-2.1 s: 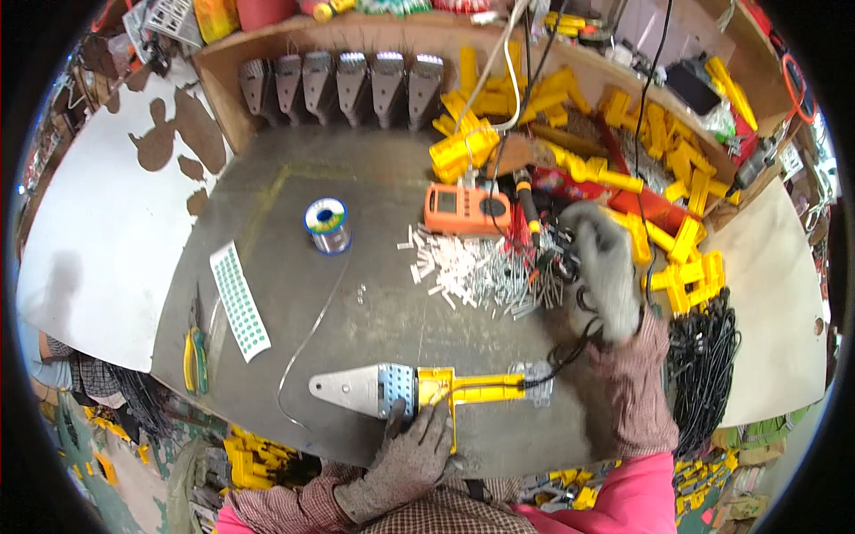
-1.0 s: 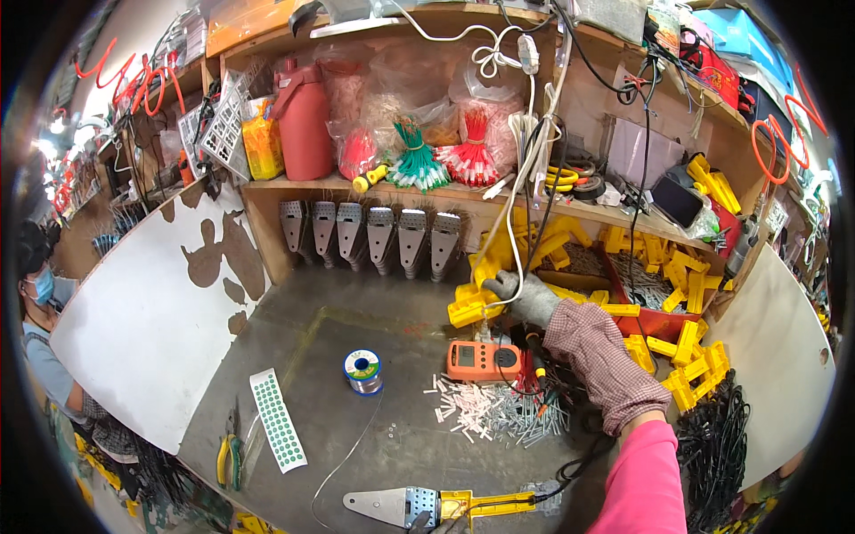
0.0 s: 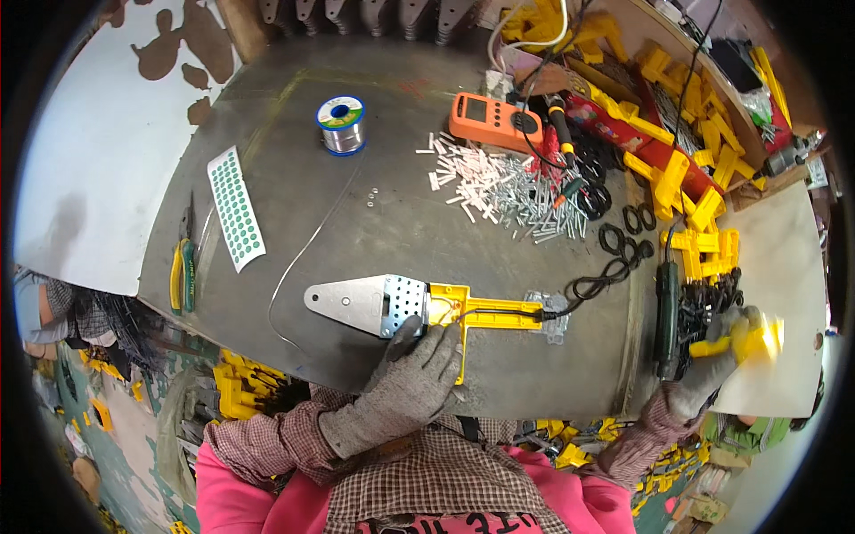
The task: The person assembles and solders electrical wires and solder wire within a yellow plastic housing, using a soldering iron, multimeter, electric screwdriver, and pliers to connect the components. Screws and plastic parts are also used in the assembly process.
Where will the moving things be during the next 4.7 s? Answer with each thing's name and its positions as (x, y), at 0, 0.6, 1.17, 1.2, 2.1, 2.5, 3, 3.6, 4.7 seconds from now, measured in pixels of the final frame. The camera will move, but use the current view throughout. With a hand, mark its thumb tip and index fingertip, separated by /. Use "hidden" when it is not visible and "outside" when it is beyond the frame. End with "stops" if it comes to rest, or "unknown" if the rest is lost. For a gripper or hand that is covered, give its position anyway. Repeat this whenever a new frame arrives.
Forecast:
pipe welder with metal plate and yellow base housing: (427, 306) (419, 311) (414, 301) (419, 307) (407, 309) (407, 309) (407, 309) (416, 298) (405, 318)
yellow plastic housing cover: (752, 340) (465, 333) (454, 326) (454, 327) (447, 315) stops
left hand: (449, 398)/(450, 351) (448, 398)/(453, 361) (412, 389)/(464, 327) (414, 388)/(467, 323) (487, 198)/(484, 178) (479, 190)/(479, 176) (474, 196)/(478, 187) (409, 392)/(431, 379) (486, 179)/(493, 159)
right hand: (738, 322)/(742, 304) (488, 326)/(499, 288) (492, 274)/(502, 281) (492, 275)/(503, 285) (515, 212)/(515, 195) (523, 208)/(527, 186) (520, 240)/(526, 225) (470, 397)/(466, 383) (560, 229)/(563, 218)

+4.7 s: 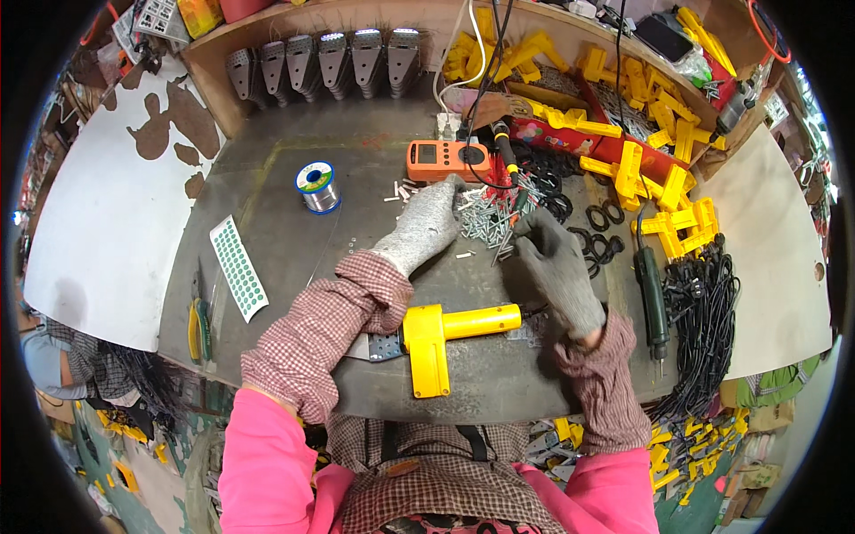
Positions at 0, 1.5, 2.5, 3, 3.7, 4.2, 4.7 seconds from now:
pipe welder with metal plate and yellow base housing: (397, 343) (405, 340) (397, 335) (397, 335) (402, 340) (408, 331) (403, 320)
yellow plastic housing cover: (433, 338) (439, 343) (432, 338) (432, 338) (431, 361) (452, 339) (442, 350)
dark green electric screwdriver: (652, 298) (652, 298) (652, 298) (652, 298) (652, 298) (653, 291) (669, 271)
left hand: (453, 212)/(457, 193) (470, 255)/(479, 245) (487, 250)/(493, 233) (475, 271)/(483, 255) (448, 331)/(475, 309) (458, 350)/(472, 304) (501, 343)/(503, 308)
right hand: (520, 242)/(523, 232) (503, 346)/(501, 328) (554, 222)/(554, 211) (557, 307)/(550, 302) (470, 363)/(458, 345) (650, 311)/(670, 285) (701, 285)/(684, 207)

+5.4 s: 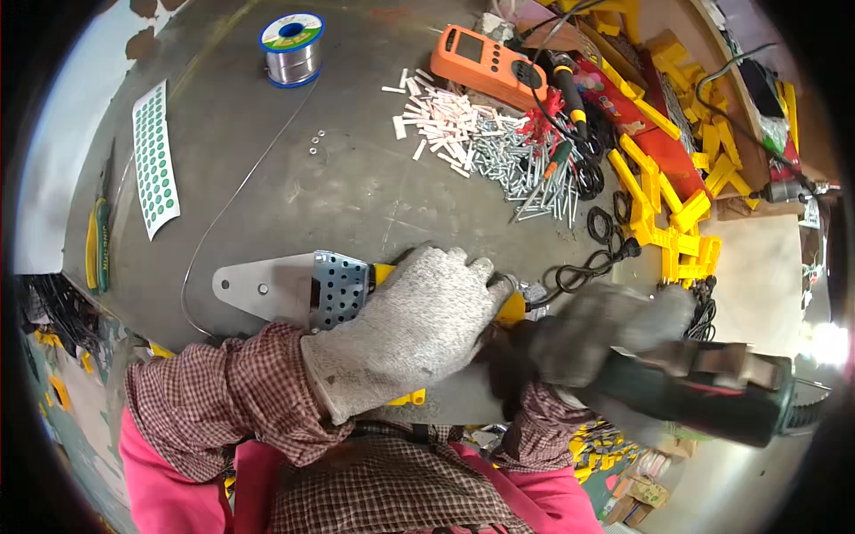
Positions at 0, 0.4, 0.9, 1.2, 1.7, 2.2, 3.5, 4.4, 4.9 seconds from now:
pipe welder with metal plate and yellow base housing: (365, 290) (366, 293) (361, 293) (354, 297) (362, 299) (379, 266) (380, 273) (381, 302) (393, 310)
yellow plastic housing cover: (405, 314) (401, 311) (395, 309) (385, 307) (390, 301) (428, 341) (430, 338) (424, 340) (435, 336)
dark green electric screwdriver: (661, 380) (650, 377) (677, 378) (638, 330) (655, 345) outside (515, 530) (682, 293) (759, 243)
left hand: (476, 329)/(492, 284) (468, 333)/(487, 287) (459, 324)/(483, 283) (448, 333)/(470, 290) (461, 328)/(480, 285) (478, 309)/(496, 272) (469, 317)/(473, 296) (411, 329)/(415, 265) (325, 187)/(330, 162)
right hand: (611, 444)/(622, 322) (659, 417)/(641, 349) (678, 462)/(686, 340) (636, 327)/(588, 307) (633, 441)/(623, 316) outside/(599, 433) outside/(481, 457) (577, 399)/(505, 275) (626, 314)/(578, 167)

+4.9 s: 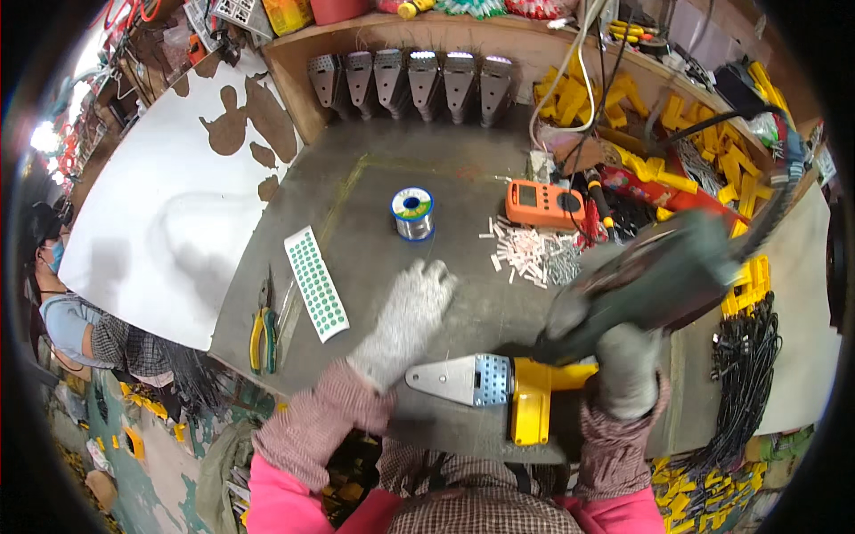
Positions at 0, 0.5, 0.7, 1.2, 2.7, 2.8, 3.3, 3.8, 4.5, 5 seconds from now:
pipe welder with metal plate and yellow base housing: (505, 380) (505, 380) (499, 379) (501, 378) (487, 373) (487, 373) (492, 370) (489, 375) (481, 404) (472, 401)
yellow plastic housing cover: (534, 394) (534, 394) (534, 394) (534, 394) (534, 394) (534, 394) (527, 389) (526, 388) (528, 417) (509, 387)
dark green electric screwdriver: (641, 283) (657, 362) (647, 361) (647, 356) (651, 381) (651, 382) (640, 381) (639, 380) (717, 351) (707, 414)
left hand: (450, 307)/(451, 290) (471, 351)/(463, 339) (479, 380)/(477, 363) (495, 380)/(492, 367) (435, 272)/(429, 260) (437, 278)/(431, 265) (487, 408)/(485, 392) (486, 406)/(488, 394) (468, 432)/(481, 383) (456, 401)/(447, 385)
right hand: (607, 334)/(591, 270) (703, 355)/(690, 343) (697, 350)/(683, 339) (699, 350)/(684, 338) (696, 376)/(686, 353) (693, 375)/(682, 351) (691, 375)/(679, 365) (693, 376)/(673, 360) (699, 363)/(722, 341) (661, 244)/(672, 220)

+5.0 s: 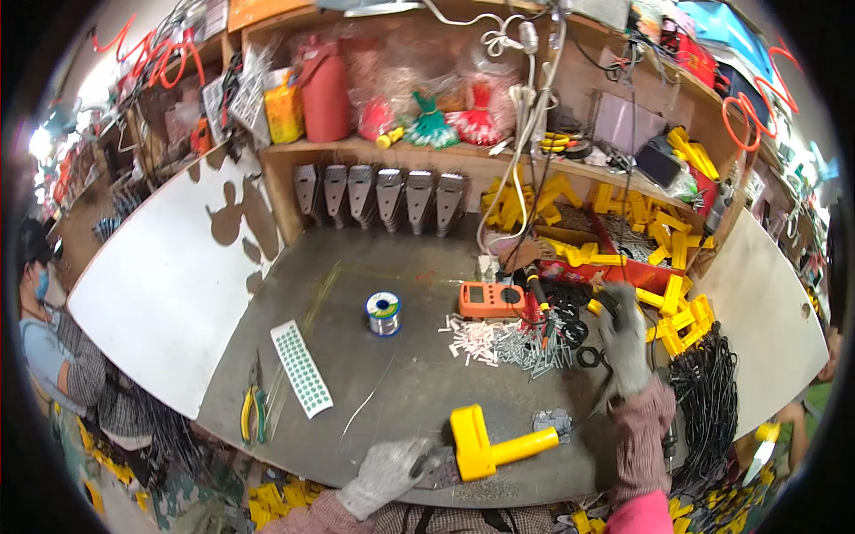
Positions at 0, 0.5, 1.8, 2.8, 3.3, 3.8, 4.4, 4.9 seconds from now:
pipe welder with metal plate and yellow base housing: (450, 465) (452, 435) (452, 435) (460, 409) (365, 520) hidden hidden hidden
yellow plastic housing cover: (481, 447) (461, 411) (461, 411) (476, 392) (380, 497) hidden hidden hidden
sheet of green dot stickers: (301, 368) (308, 371) (334, 351) stops
bunch of yellow plastic housing shells: (528, 203) (528, 203) (528, 203) (528, 203) (528, 203) (528, 203) (536, 205) (572, 202)
left hand: (436, 465)/(427, 452) (314, 352)/(284, 315) (325, 333)/(308, 299) (507, 410)/(495, 388) (412, 510)/(407, 501) outside (457, 452)/(475, 436) (480, 434)/(494, 420)
right hand: (599, 313)/(606, 292) (512, 295)/(509, 285) (408, 336)/(414, 333) (526, 301)/(523, 288) (496, 386)/(488, 367) outside (516, 226)/(513, 224) (562, 205)/(566, 207)

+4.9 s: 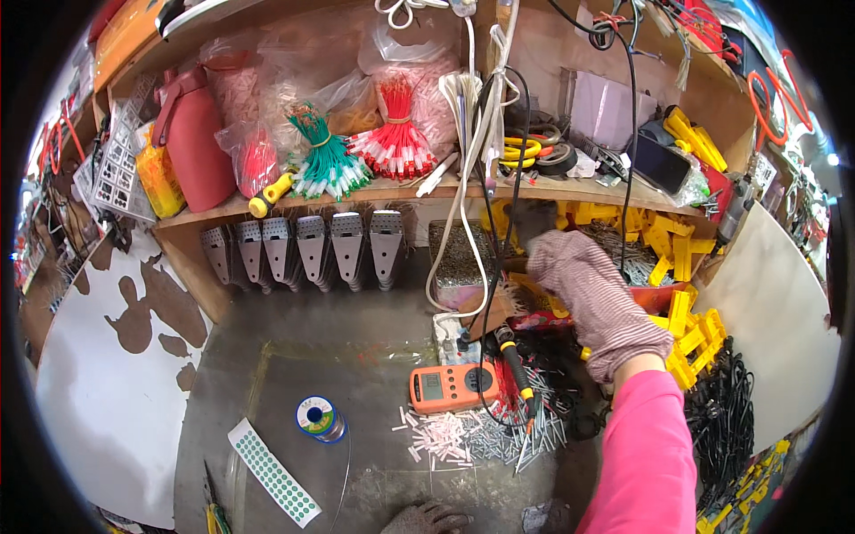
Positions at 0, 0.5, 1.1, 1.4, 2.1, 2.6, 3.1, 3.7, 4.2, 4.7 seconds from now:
bunch of yellow plastic housing shells: (541, 220) (581, 237) (627, 235) (685, 308) (682, 333) stops
handful of small metal nuts: hidden hidden hidden hidden hidden hidden (496, 254) (364, 457) (377, 474) (379, 480)
left hand: (458, 533)/(472, 519) (466, 533)/(474, 520) outside/(466, 524) (461, 532)/(471, 520) outside/(482, 530) outside/(487, 525) (390, 479)/(386, 461) (393, 501)/(355, 458) (402, 503)/(368, 452) (394, 483)/(364, 442)
right hand: (530, 227)/(534, 227) (648, 279)/(650, 268) (621, 259)/(622, 215) (705, 321)/(707, 290) (444, 248)/(449, 253) (454, 228)/(452, 245) (514, 203)/(507, 218) (356, 447)/(361, 436) (375, 459)/(377, 446) (388, 501)/(379, 471)

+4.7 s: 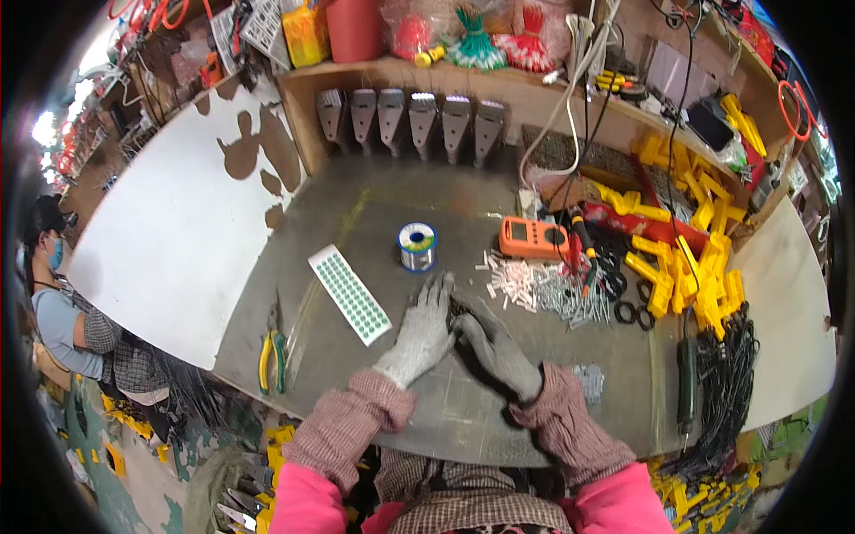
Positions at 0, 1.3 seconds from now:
left hand: (460, 327)/(445, 280) (485, 424)/(511, 397)
right hand: (467, 323)/(463, 297) (564, 414)/(542, 417)

